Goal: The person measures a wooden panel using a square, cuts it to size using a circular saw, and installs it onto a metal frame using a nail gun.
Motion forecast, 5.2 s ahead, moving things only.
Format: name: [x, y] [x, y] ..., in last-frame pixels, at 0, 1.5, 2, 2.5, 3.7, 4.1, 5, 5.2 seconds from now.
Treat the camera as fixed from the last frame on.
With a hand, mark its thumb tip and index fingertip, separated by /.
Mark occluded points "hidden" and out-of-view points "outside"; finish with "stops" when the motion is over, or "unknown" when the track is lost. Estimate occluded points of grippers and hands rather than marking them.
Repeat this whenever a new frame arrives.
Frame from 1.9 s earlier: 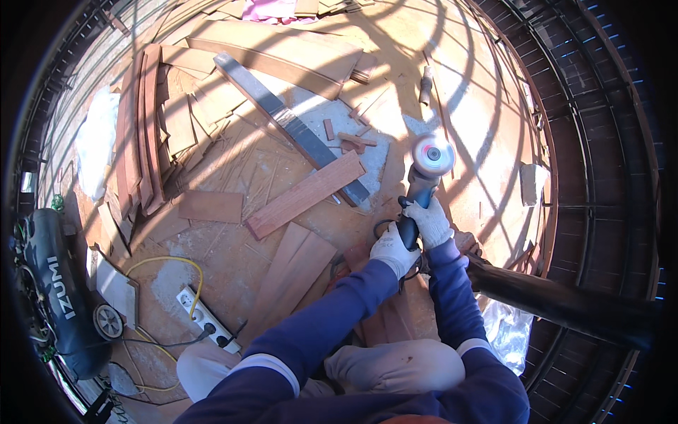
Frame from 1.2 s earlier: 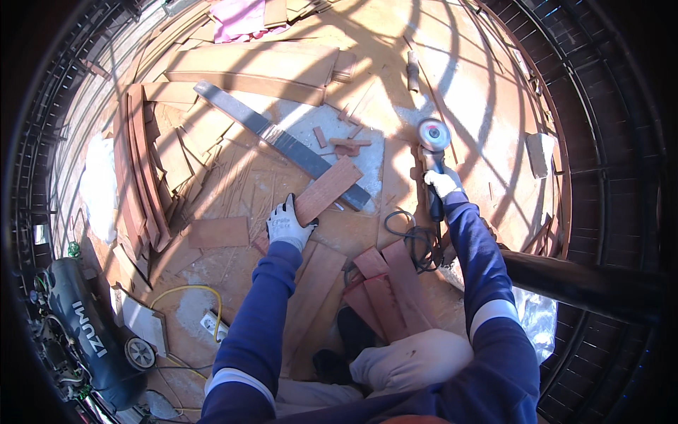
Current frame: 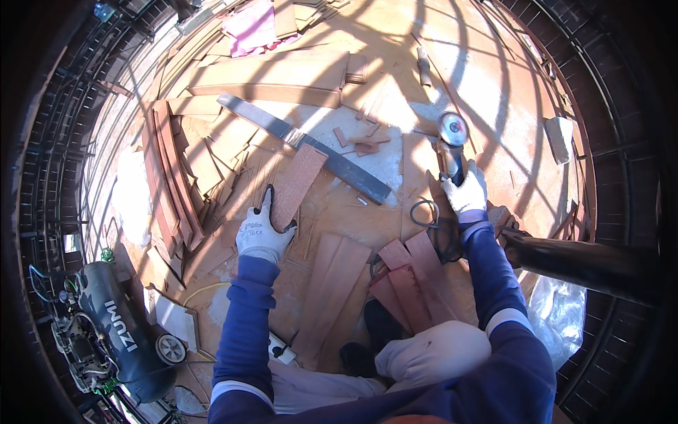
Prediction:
reddish wooden plank: [290, 195] [444, 167] hidden hidden hidden hidden hidden hidden
left hand: [296, 228]/[268, 188] [319, 213]/[332, 210] unknown
right hand: [447, 179]/[469, 166] [440, 177]/[442, 158] unknown

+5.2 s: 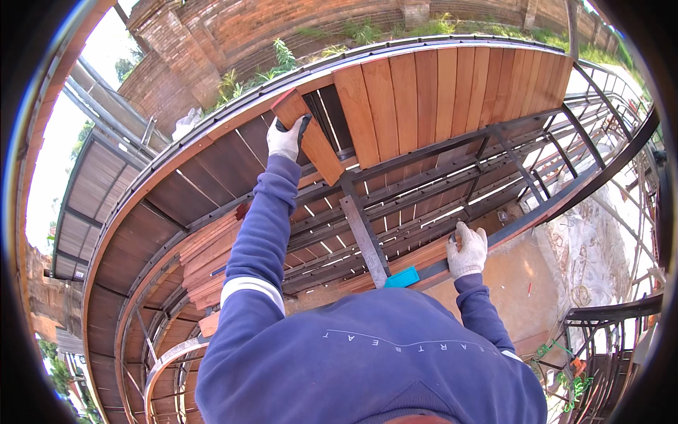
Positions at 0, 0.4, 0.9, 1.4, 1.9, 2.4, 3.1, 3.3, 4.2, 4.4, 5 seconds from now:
reddish wooden plank: [311, 138] [310, 147] [318, 140] [327, 130] [332, 128] [335, 129] [332, 126] [336, 125] [344, 133] [329, 124] [329, 124]
left hand: [305, 117]/[297, 111] [297, 116]/[289, 112] [304, 108]/[296, 102] [312, 103]/[307, 94] [317, 110]/[314, 104] [320, 109]/[313, 104] [312, 94]/[307, 75] [313, 93]/[304, 76] [333, 95]/[307, 76] [368, 234]/[358, 213] [322, 307]/[318, 291]

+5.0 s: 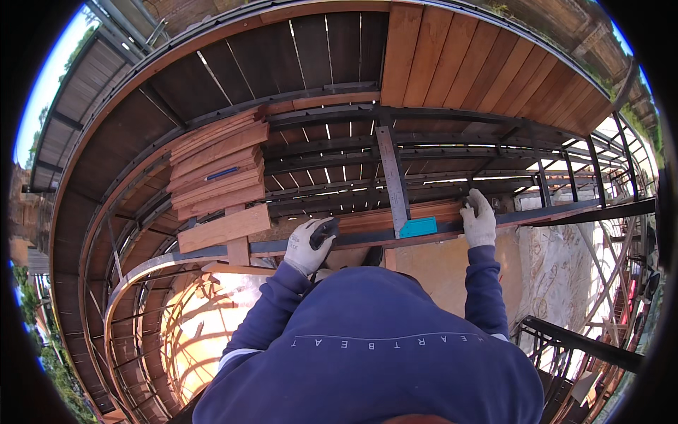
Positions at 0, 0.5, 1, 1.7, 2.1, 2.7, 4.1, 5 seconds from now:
wooden plank with knot marks: [225, 228] [224, 226] [228, 228] [511, 177] [475, 75] [441, 49] [440, 50] [436, 62]
left hand: [335, 236]/[335, 218] [225, 243]/[216, 212] [213, 249]/[204, 215] [431, 115]/[466, 97] [408, 21]/[409, 1] [410, 21]/[413, 5] [417, 23]/[414, 5] [418, 30]/[422, 4]
right hand: [471, 214]/[476, 198] [381, 250]/[376, 230] [367, 244]/[361, 228] [473, 210]/[457, 175] [450, 119]/[455, 108] [429, 95]/[439, 91] [424, 98]/[435, 95] [417, 117]/[433, 101]

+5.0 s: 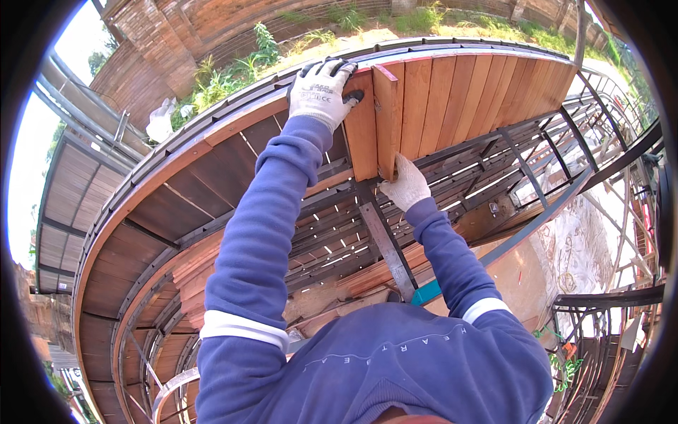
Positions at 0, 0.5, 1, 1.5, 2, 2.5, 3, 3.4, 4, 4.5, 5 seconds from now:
reddish wooden plank: [361, 127] [359, 129] [355, 127] [355, 124] [352, 127] [306, 120] [356, 134] stops
left hand: [357, 96]/[350, 63] [351, 96]/[347, 63] [347, 98]/[341, 65] [342, 99]/[339, 66] [353, 92]/[338, 64] [320, 60]/[321, 51] [336, 100]/[344, 86] [476, 359]/[483, 348] [531, 319]/[530, 312] [499, 262]/[492, 259] [539, 286]/[533, 285]
right hand: [386, 181]/[396, 158] [314, 216]/[317, 210] [317, 191]/[322, 186] [315, 184]/[319, 177] [420, 269]/[420, 256] [484, 311]/[488, 303] outside [443, 391]/[441, 390] [502, 378]/[495, 382] [550, 353]/[544, 357] [559, 337]/[554, 345]

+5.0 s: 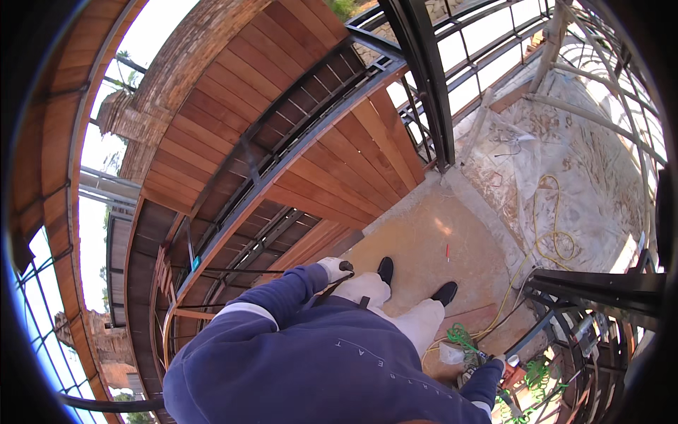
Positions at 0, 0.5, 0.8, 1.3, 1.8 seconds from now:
orange nail gun: [512, 373] [446, 354] [378, 327] [245, 250] [198, 245]
left hand: [350, 274]/[349, 272] [336, 302]/[335, 304] [324, 314]/[328, 314] [305, 354]/[310, 357] [252, 332]/[255, 331]
right hand: [513, 344]/[509, 355] [506, 334]/[509, 340] [482, 319]/[487, 319] [271, 267]/[271, 256] [221, 258]/[217, 249]

